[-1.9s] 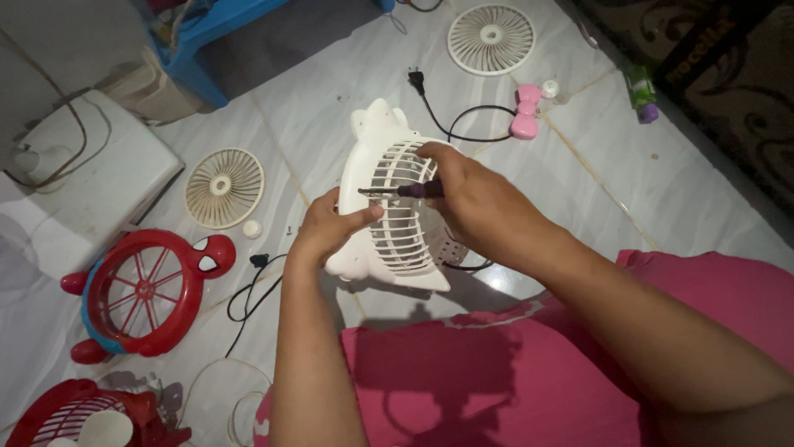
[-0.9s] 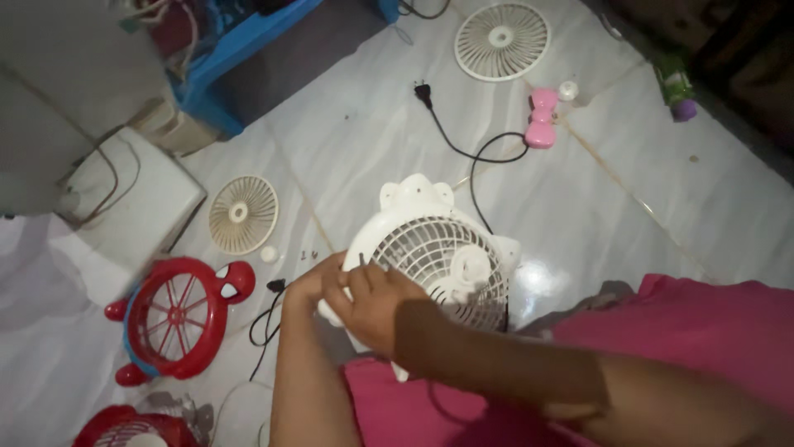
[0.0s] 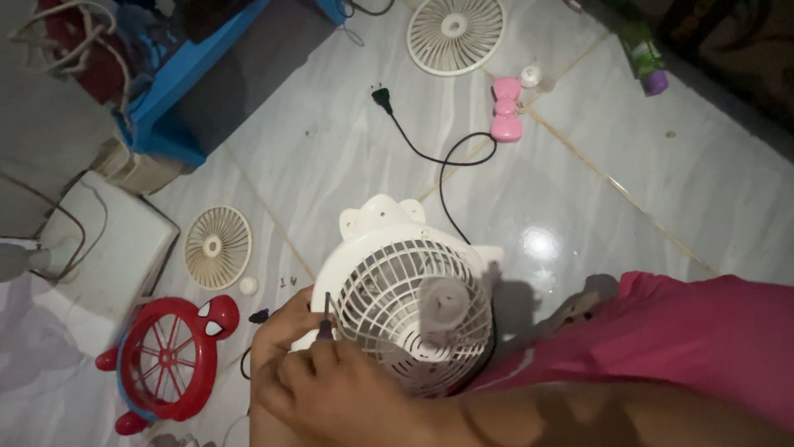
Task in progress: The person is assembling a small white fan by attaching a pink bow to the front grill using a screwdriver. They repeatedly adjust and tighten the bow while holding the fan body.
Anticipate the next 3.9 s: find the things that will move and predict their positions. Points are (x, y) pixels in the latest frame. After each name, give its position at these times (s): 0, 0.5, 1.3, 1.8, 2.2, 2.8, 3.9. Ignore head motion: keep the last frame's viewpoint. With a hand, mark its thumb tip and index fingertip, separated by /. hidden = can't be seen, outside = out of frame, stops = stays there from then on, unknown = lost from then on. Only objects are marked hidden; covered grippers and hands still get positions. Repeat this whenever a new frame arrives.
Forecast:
white cat-shaped fan body: (402, 296) (404, 299) (336, 255) (315, 255) (316, 253) (326, 259) (370, 270)
purple-handled screwdriver: (326, 323) (331, 325) (302, 275) (353, 252) (350, 242) (380, 235) (409, 126)
left hand: (335, 318)/(348, 294) (341, 319)/(353, 295) (306, 287)/(298, 262) (312, 278)/(282, 246) (316, 278)/(285, 250) (333, 276)/(293, 256) (305, 310)/(315, 264)
right hand: (297, 393)/(284, 366) (324, 390)/(309, 352) (357, 309)/(347, 276) (378, 279)/(374, 237) (376, 235)/(375, 222) (417, 244)/(399, 205) (404, 163)/(409, 161)

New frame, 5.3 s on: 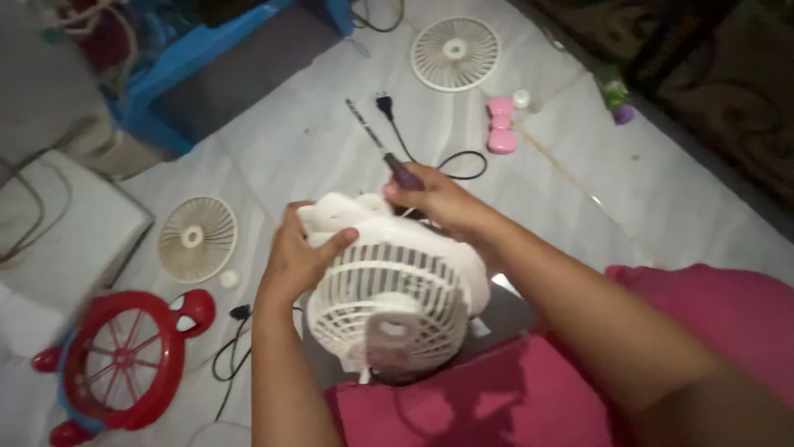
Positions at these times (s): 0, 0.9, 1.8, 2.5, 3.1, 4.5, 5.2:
white cat-shaped fan body: (391, 286) (388, 256) (389, 281) (388, 264) (375, 207) (378, 230) (382, 230)
purple-handled screwdriver: (386, 151) (562, 78) (405, 190) (382, 144) (471, 108) (459, 124) (470, 127)
pink plastic bow: (500, 124) (513, 86) (349, 232) (350, 219) (299, 184) (288, 176) (295, 169)
left hand: (341, 234)/(315, 209) (319, 263)/(315, 202) (334, 275)/(313, 214) (348, 253)/(315, 195) (299, 215)/(276, 207) (276, 204)/(280, 218) (254, 211)/(297, 219)
right hand: (393, 189)/(395, 189) (530, 97)/(539, 100) (399, 238)/(403, 229) (382, 199)/(394, 194) (443, 151)/(453, 148) (434, 161)/(449, 157) (442, 160)/(458, 162)

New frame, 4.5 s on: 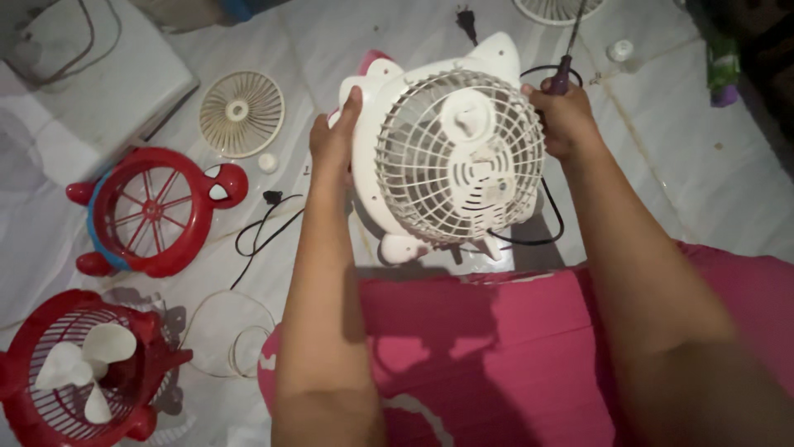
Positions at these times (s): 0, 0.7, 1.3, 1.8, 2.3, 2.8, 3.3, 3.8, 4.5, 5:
white cat-shaped fan body: (444, 151) (451, 151) (449, 161) (461, 172) (470, 183) (476, 140) (481, 120) (453, 135) (479, 127) (476, 130)
purple-handled screwdriver: (568, 55) (579, 62) (590, 8) (448, 92) (483, 117) (512, 92) (600, 117) (686, 114) (688, 110) (687, 106)
pink plastic bow: (371, 65) (388, 53) (400, 70) (410, 105) (422, 168) (462, 178) (513, 171) (581, 157) (585, 130) (591, 125)
left hand: (353, 91)/(346, 112) (335, 88)/(370, 115) (343, 103)/(364, 129) (362, 127)/(384, 127) (415, 196)/(413, 172) (482, 210)/(467, 190) (532, 197)/(515, 170) (515, 159)/(551, 109) (557, 121)/(560, 80) (557, 105)/(559, 67)
right hand: (524, 92)/(543, 92) (532, 93)/(550, 100) (531, 66)/(539, 45) (456, 127)/(445, 80) (479, 147)/(470, 124) (503, 141)/(492, 93) (572, 164)/(575, 138) (610, 165)/(640, 167) (622, 157)/(641, 140) (621, 150)/(640, 126)

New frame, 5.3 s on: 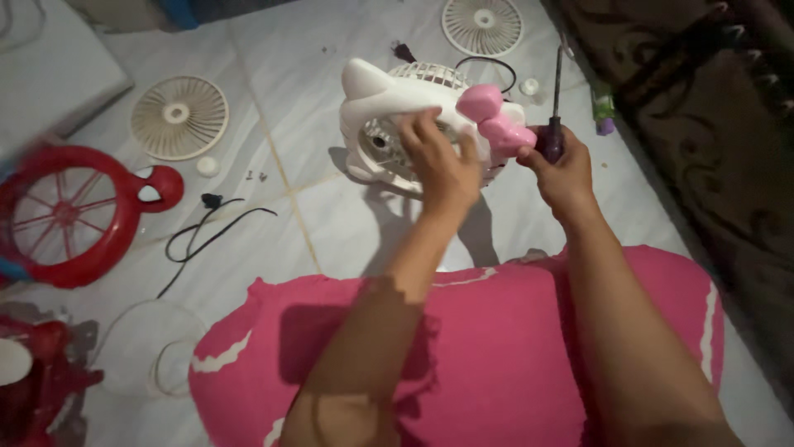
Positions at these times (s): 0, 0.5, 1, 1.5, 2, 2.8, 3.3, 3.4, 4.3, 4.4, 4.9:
white cat-shaped fan body: (416, 127) (430, 103) (417, 98) (427, 85) (412, 83) (368, 105) (365, 110) (365, 111) (361, 114) (359, 114) (351, 117)
purple-handled screwdriver: (555, 112) (415, 163) (517, 92) (371, 59) (359, 73) (369, 78) (366, 71) (368, 70) (379, 59) (380, 58) (381, 33)
pink plastic bow: (496, 124) (393, 106) (353, 103) (358, 94) (345, 114) (341, 120) (342, 124) (342, 125) (337, 129) (324, 122) (304, 101)
left hand: (468, 132)/(441, 106) (422, 142)/(382, 96) (360, 136)/(342, 80) (368, 136)/(346, 77) (367, 144)/(338, 108) (352, 173)/(320, 108) (360, 170)/(332, 117) (361, 168)/(333, 116) (334, 136)/(329, 115) (326, 133)/(320, 113) (329, 100)/(308, 93)
right hand: (519, 151)/(528, 135) (407, 196)/(411, 174) (488, 92)/(492, 98) (375, 93)/(377, 74) (372, 103)/(352, 61) (385, 117)/(350, 78) (368, 113)/(342, 65) (371, 113)/(346, 67) (366, 106)/(355, 74) (366, 105)/(356, 67) (357, 98)/(381, 84)

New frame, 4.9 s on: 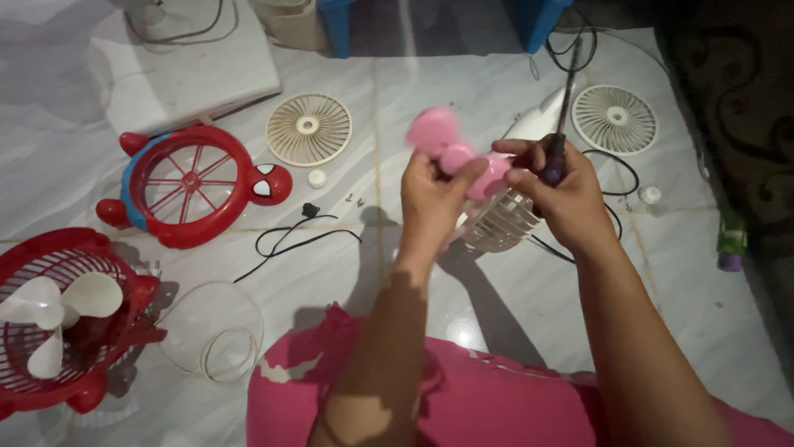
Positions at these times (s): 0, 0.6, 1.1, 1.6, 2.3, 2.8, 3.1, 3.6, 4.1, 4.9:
white cat-shaped fan body: (509, 192) (511, 190) (511, 190) (506, 192) (509, 188) (507, 189) (506, 189) (504, 193) (503, 193) (535, 172)
purple-handled screwdriver: (561, 124) (607, 132) (527, 193) (559, 137) (532, 135) (527, 141) (520, 145) (516, 151) (524, 150) (637, 142)
pink plastic bow: (458, 158) (492, 163) (448, 151) (475, 181) (476, 180) (475, 183) (472, 185) (468, 185) (470, 189) (563, 206)
left hand: (481, 164)/(460, 149) (455, 196)/(450, 126) (467, 161)/(464, 124) (466, 199)/(464, 171) (468, 199)/(471, 183) (461, 227)/(464, 199) (458, 236)/(454, 185) (455, 234)/(453, 188) (458, 236)/(456, 194) (567, 256)/(549, 223)
right hand: (511, 172)/(539, 167) (537, 169)/(568, 167) (506, 189)/(503, 174) (511, 173)/(529, 166) (510, 174)/(500, 145) (510, 174)/(500, 147) (513, 177)/(497, 148) (501, 174)/(489, 149) (514, 184)/(510, 173) (598, 186)/(578, 162)

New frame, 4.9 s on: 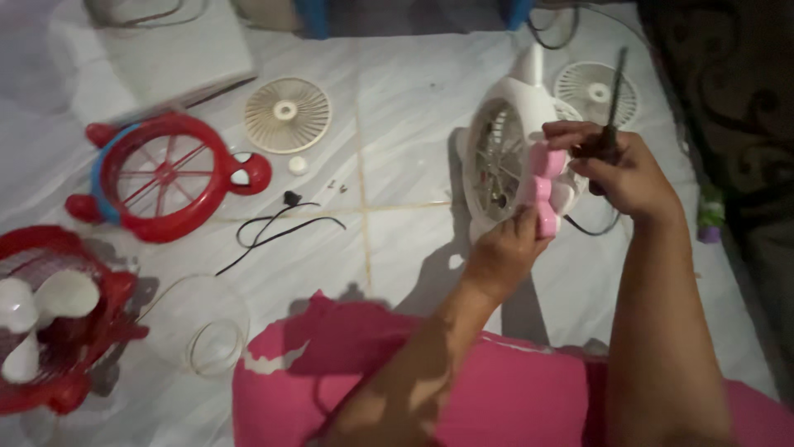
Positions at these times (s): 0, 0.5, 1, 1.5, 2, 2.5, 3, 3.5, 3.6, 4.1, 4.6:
white cat-shaped fan body: (515, 155) (530, 152) (528, 151) (546, 152) (566, 158) (567, 156) (570, 157) stops
purple-handled screwdriver: (612, 120) (623, 156) (624, 133) (626, 202) (616, 199) (607, 202) (607, 199) (616, 204) (620, 204) (621, 200) (618, 194)
pink plastic bow: (543, 189) (582, 176) (601, 182) (590, 172) (591, 175) (582, 179) (579, 176) (586, 177) stops
left hand: (550, 238)/(531, 206) (577, 227)/(573, 203) (582, 166)/(597, 134) (586, 147)/(606, 125) (590, 151)/(612, 131) (581, 153)/(603, 129) (576, 156)/(604, 122) (580, 160)/(599, 134) (581, 160)/(599, 136) (592, 161)/(616, 142) (589, 160)/(615, 142)
right hand: (577, 166)/(556, 143) (591, 153)/(607, 150) (597, 169)/(613, 169) (591, 204)/(610, 193) (582, 205)/(600, 200) (575, 207)/(591, 200) (574, 204)/(592, 204) (580, 209)/(601, 210) (583, 209)/(604, 210) (585, 206)/(603, 210) (582, 205)/(599, 202)

